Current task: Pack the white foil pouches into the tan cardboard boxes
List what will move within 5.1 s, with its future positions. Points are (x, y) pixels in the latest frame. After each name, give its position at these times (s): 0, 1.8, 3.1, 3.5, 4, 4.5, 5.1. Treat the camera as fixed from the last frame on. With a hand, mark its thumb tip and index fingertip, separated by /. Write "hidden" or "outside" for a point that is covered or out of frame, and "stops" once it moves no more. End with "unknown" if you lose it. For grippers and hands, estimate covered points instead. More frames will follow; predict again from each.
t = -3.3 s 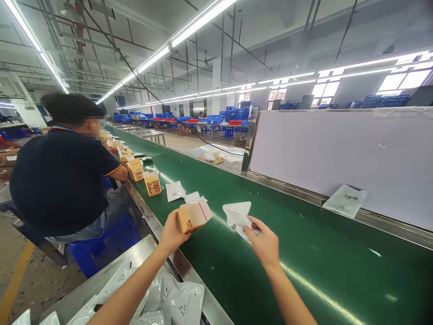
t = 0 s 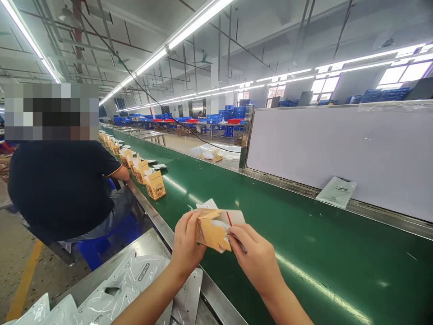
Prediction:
tan cardboard box: (215, 230) (368, 295) hidden hidden hidden hidden hidden
tan cardboard box: (154, 184) (154, 184) (233, 254) (239, 246) hidden hidden hidden
white foil pouch: (208, 205) (208, 205) (247, 269) hidden hidden hidden hidden
tan cardboard box: (141, 171) (141, 171) (141, 171) (141, 171) (141, 171) (141, 171) (173, 189)
white foil pouch: (159, 167) (159, 167) (159, 167) (159, 167) (159, 167) (159, 167) (184, 182)
left hand: (202, 236)/(201, 215) (169, 212)/(150, 197) (219, 257)/(227, 237) (239, 265)/(244, 245) (188, 247)/(186, 231) (176, 214)/(157, 203) (180, 220)/(176, 201)

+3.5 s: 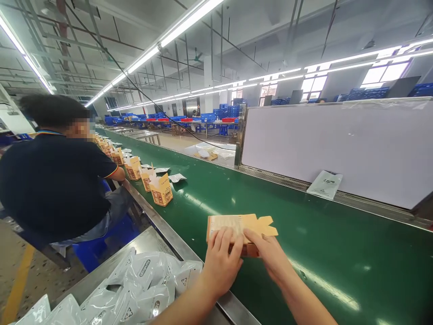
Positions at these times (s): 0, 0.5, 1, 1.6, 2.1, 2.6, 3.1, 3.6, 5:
tan cardboard box: (161, 190) (161, 190) (161, 190) (175, 189) (192, 216) (227, 239) (297, 247) (333, 247) hidden
white foil pouch: (177, 178) (177, 178) (177, 178) (184, 183) (206, 199) (254, 219) (294, 235) hidden hidden
tan cardboard box: (147, 178) (147, 178) (147, 178) (147, 178) (147, 178) (147, 178) (147, 178) (147, 178) (199, 208)
white foil pouch: (162, 171) (162, 171) (162, 171) (162, 171) (162, 171) (162, 171) (162, 171) (162, 171) (195, 192)
left hand: (237, 254)/(241, 235) (188, 241)/(185, 227) (175, 212)/(155, 202) (179, 217)/(175, 198) (192, 235)/(188, 211) (216, 250)/(222, 231) (220, 265)/(219, 234) (190, 250)/(187, 233) (201, 232)/(196, 210)

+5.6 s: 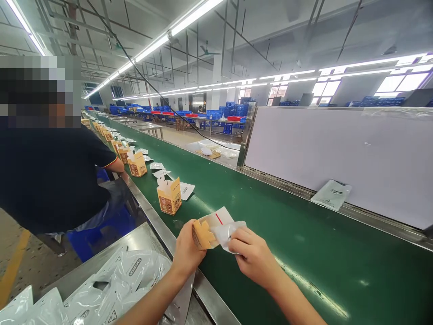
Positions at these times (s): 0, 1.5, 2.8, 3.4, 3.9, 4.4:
tan cardboard box: (208, 231) (334, 287) hidden hidden hidden hidden
tan cardboard box: (169, 196) hidden (220, 246) (224, 249) hidden hidden
right hand: (239, 244)/(231, 254) (235, 206)/(236, 200) (219, 263)/(212, 242) (210, 281)/(219, 281) unknown

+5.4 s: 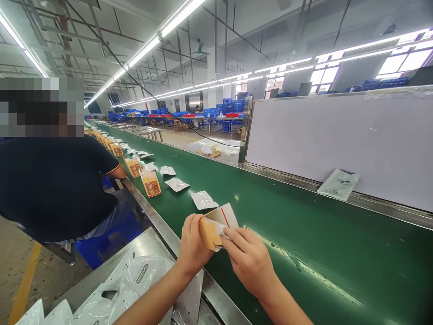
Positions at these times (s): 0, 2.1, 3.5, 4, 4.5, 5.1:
tan cardboard box: (150, 182) (150, 182) (255, 270) hidden hidden hidden
tan cardboard box: (133, 167) (133, 167) (133, 167) (133, 167) (133, 167) (159, 189)
white foil pouch: (177, 184) (177, 184) (177, 184) (177, 184) (177, 184) (236, 236)
left hand: (211, 236)/(204, 218) (165, 214)/(149, 196) (224, 251)/(226, 230) (210, 263)/(204, 233) (156, 213)/(138, 208) (169, 201)/(159, 193)

